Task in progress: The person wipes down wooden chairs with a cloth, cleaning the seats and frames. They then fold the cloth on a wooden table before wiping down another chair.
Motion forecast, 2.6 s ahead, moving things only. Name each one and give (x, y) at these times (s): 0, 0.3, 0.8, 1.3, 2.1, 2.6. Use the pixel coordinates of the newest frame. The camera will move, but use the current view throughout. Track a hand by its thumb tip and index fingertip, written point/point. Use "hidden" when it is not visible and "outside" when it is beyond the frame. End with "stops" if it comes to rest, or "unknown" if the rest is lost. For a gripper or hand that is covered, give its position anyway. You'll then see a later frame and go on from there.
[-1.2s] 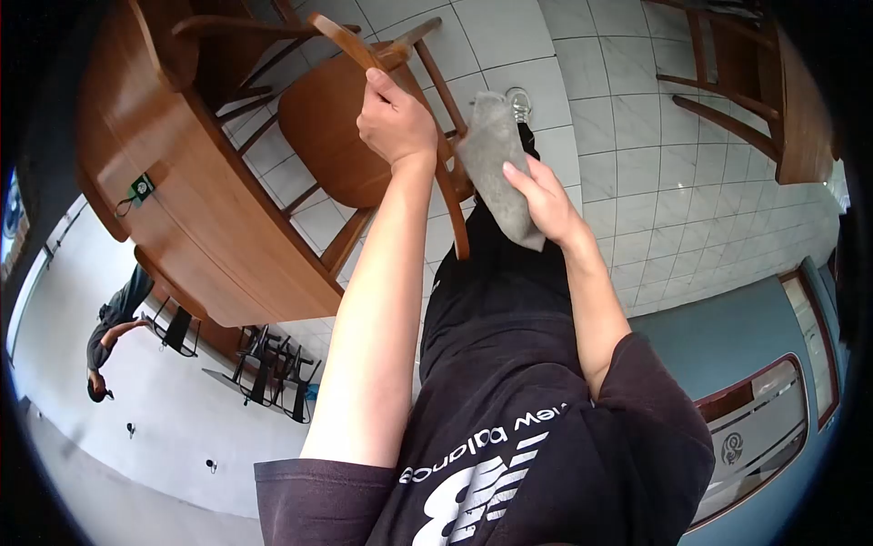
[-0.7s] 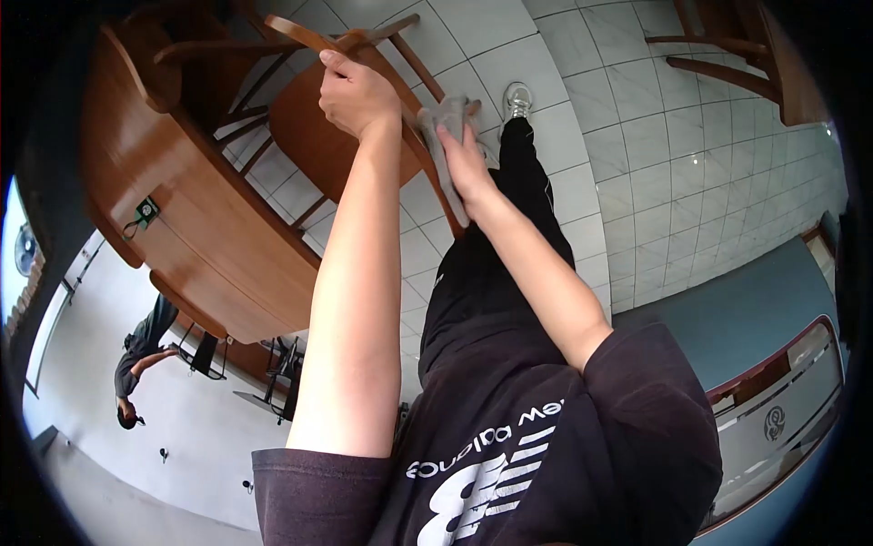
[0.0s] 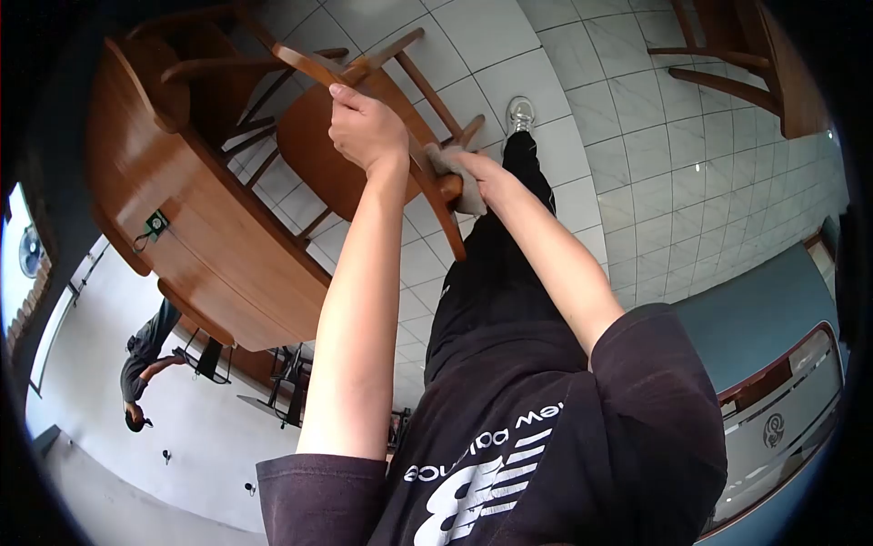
gray cleaning cloth: (458, 177) (444, 156) (446, 154) (455, 180) (462, 171) (454, 225)
right hand: (440, 153)/(452, 147) (439, 148)/(431, 152) (439, 148)/(435, 156) (446, 158)/(442, 160) (463, 188)/(458, 166) (463, 205)/(445, 206)

